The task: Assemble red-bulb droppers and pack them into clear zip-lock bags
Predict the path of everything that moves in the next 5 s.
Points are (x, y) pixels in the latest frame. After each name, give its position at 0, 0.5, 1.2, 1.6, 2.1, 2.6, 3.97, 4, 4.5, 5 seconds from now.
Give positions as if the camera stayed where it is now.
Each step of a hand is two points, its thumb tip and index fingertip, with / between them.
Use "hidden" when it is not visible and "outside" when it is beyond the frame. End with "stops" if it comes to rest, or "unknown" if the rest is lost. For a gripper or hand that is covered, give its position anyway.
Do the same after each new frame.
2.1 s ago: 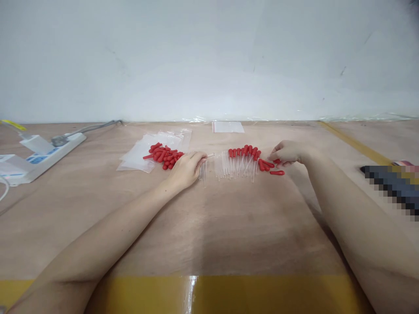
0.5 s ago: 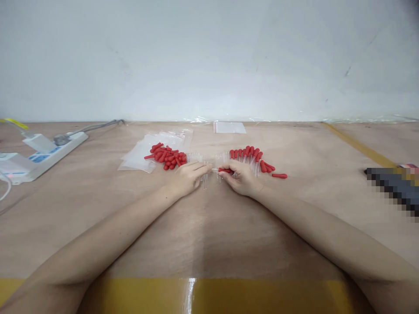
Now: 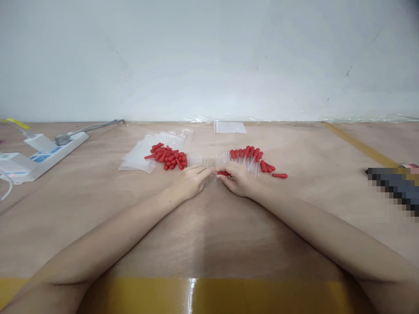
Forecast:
clear dropper tube: (211, 172) (243, 152) hidden hidden hidden hidden hidden hidden hidden hidden
red rubber bulb: (223, 173) (252, 137) hidden hidden hidden hidden hidden hidden hidden hidden
clear dropper tube: hidden hidden hidden (207, 147) (211, 167) (212, 168) (212, 175) (212, 175) (220, 160) hidden
red rubber bulb: hidden hidden hidden (270, 161) (228, 163) (225, 167) (226, 175) (226, 175) (240, 152) hidden
left hand: (208, 174)/(216, 172) (202, 159)/(203, 158) (218, 162)/(209, 168) (205, 151)/(205, 152) (206, 170)/(208, 167) (206, 171)/(211, 166) (209, 176)/(219, 174) (208, 177)/(219, 174) (212, 170)/(215, 154) (209, 171)/(208, 168)
right hand: (219, 176)/(215, 175) (246, 139)/(248, 138) (267, 156)/(274, 156) (271, 162)/(275, 164) (228, 167)/(223, 164) (226, 170)/(220, 168) (221, 178)/(215, 177) (221, 179)/(215, 178) (231, 154)/(232, 146) (250, 144)/(255, 142)

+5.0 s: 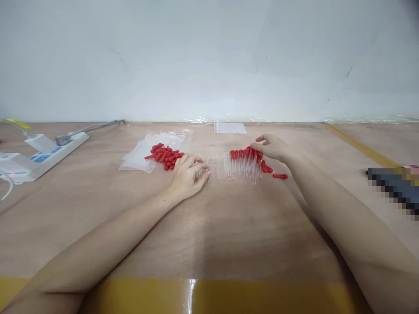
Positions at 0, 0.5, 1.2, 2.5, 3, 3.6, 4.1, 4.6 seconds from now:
clear dropper tube: hidden hidden hidden (215, 175) (215, 180) (217, 173) (248, 157) hidden
red rubber bulb: hidden (266, 166) (270, 160) (229, 176) (226, 182) (232, 171) (254, 139) hidden
left hand: (209, 172)/(208, 168) (219, 167)/(211, 168) (210, 160)/(205, 164) (206, 179)/(218, 175) (208, 182)/(220, 179) (215, 178)/(219, 167) (218, 172)/(210, 171) (217, 170)/(211, 172)
right hand: (250, 145)/(255, 143) (265, 169)/(274, 170) (270, 165)/(273, 165) (225, 179)/(221, 179) (224, 185)/(219, 185) (224, 174)/(223, 168) (240, 146)/(251, 148) (266, 163)/(271, 159)

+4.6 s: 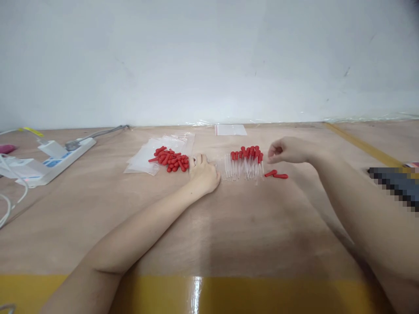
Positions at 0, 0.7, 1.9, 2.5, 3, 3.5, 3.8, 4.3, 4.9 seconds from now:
clear dropper tube: hidden (211, 162) (215, 174) (214, 178) (229, 156) hidden hidden hidden hidden
red rubber bulb: (270, 174) (259, 149) (227, 174) (228, 177) (246, 140) hidden hidden hidden hidden
red rubber bulb: (280, 176) (280, 176) (280, 176) (280, 176) (280, 176) (280, 176) (277, 175) (275, 160) (231, 167)
left hand: (218, 171)/(212, 173) (207, 163)/(208, 163) (204, 175)/(215, 173) (207, 178)/(217, 177) (207, 168)/(209, 159) (203, 169)/(201, 168) (212, 168)/(206, 166) (215, 163)/(209, 164) (212, 171)/(216, 168)
right hand: (266, 163)/(270, 159) (256, 153)/(249, 147) (224, 177)/(221, 177) (221, 181)/(219, 180) (243, 136)/(242, 140) (248, 144)/(257, 139) (280, 178)/(281, 170) (274, 166)/(275, 165) (228, 171)/(225, 169)

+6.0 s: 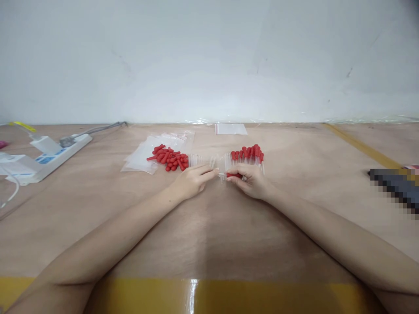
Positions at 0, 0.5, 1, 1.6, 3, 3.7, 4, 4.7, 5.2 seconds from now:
clear dropper tube: (219, 174) (218, 175) (226, 162) (248, 165) hidden hidden hidden hidden hidden
red rubber bulb: (233, 175) (231, 175) (246, 153) (249, 150) hidden hidden hidden hidden hidden
bunch of red-bulb droppers: hidden hidden hidden (258, 164) (270, 162) (274, 165) (275, 166) stops
left hand: (205, 175)/(219, 173) (212, 176)/(221, 175) (217, 170)/(219, 157) (207, 169)/(205, 169) (173, 147)/(169, 147) (172, 149)/(169, 148) (171, 149)/(168, 148) (180, 152)/(174, 152) (186, 154)/(181, 159)
right hand: (229, 179)/(226, 180) (226, 178)/(224, 178) (238, 156)/(239, 148) (242, 149)/(250, 141) (263, 160)/(265, 157) (274, 160)/(275, 158) (267, 159)/(267, 156) (266, 161)/(270, 165) (262, 157)/(267, 162)

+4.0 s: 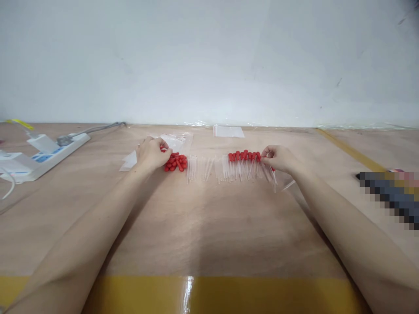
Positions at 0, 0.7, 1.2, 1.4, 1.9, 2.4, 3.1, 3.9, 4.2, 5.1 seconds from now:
red rubber bulb: hidden hidden hidden (185, 153) (184, 151) (211, 164) (203, 166) (209, 167) (211, 172) (207, 173)
clear dropper tube: hidden hidden hidden hidden (238, 156) (225, 164) (219, 168) (222, 171) stops
left hand: (170, 150)/(167, 149) (179, 153)/(173, 153) (185, 155)/(180, 160) (182, 151)/(179, 155) (181, 152)/(181, 156) (209, 166)/(214, 160) (213, 168)/(212, 161) (213, 170)/(216, 163) (215, 174)/(218, 171) (213, 176)/(212, 174)
right hand: (263, 161)/(263, 158) (261, 162)/(266, 166) (258, 159)/(263, 164) (259, 154)/(264, 158) (236, 158)/(238, 160) (230, 166)/(224, 165) (225, 172)/(221, 171) (226, 173)/(222, 173) (226, 174)/(222, 174) (226, 173)/(225, 175)

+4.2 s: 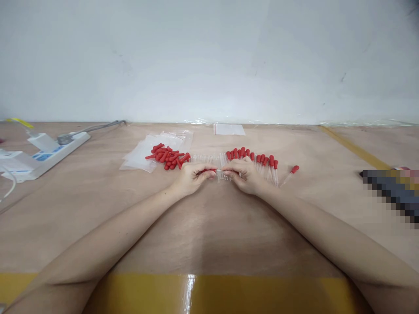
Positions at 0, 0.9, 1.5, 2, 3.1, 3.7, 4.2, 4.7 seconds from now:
red rubber bulb: (210, 170) (206, 171) (207, 173) (281, 156) hidden hidden (280, 161) (280, 161)
clear dropper tube: (222, 172) (220, 171) (219, 172) (285, 166) hidden hidden (279, 174) (279, 174)
red rubber bulb: hidden hidden hidden hidden (183, 156) (182, 147) (207, 166) (209, 173)
clear dropper tube: hidden hidden hidden hidden hidden (251, 144) (220, 166) (221, 173)
left hand: (215, 173)/(217, 169) (213, 175)/(212, 173) (214, 177)/(212, 173) (193, 161)/(191, 158) (189, 156)/(182, 157) (187, 148)/(184, 144) (211, 168)/(210, 166) (212, 175)/(213, 174)
right hand: (226, 172)/(222, 173) (226, 172)/(225, 173) (220, 174)/(224, 178) (283, 169)/(282, 165) (253, 161)/(255, 164) (252, 149)/(252, 152) (227, 168)/(222, 168) (227, 172)/(221, 173)

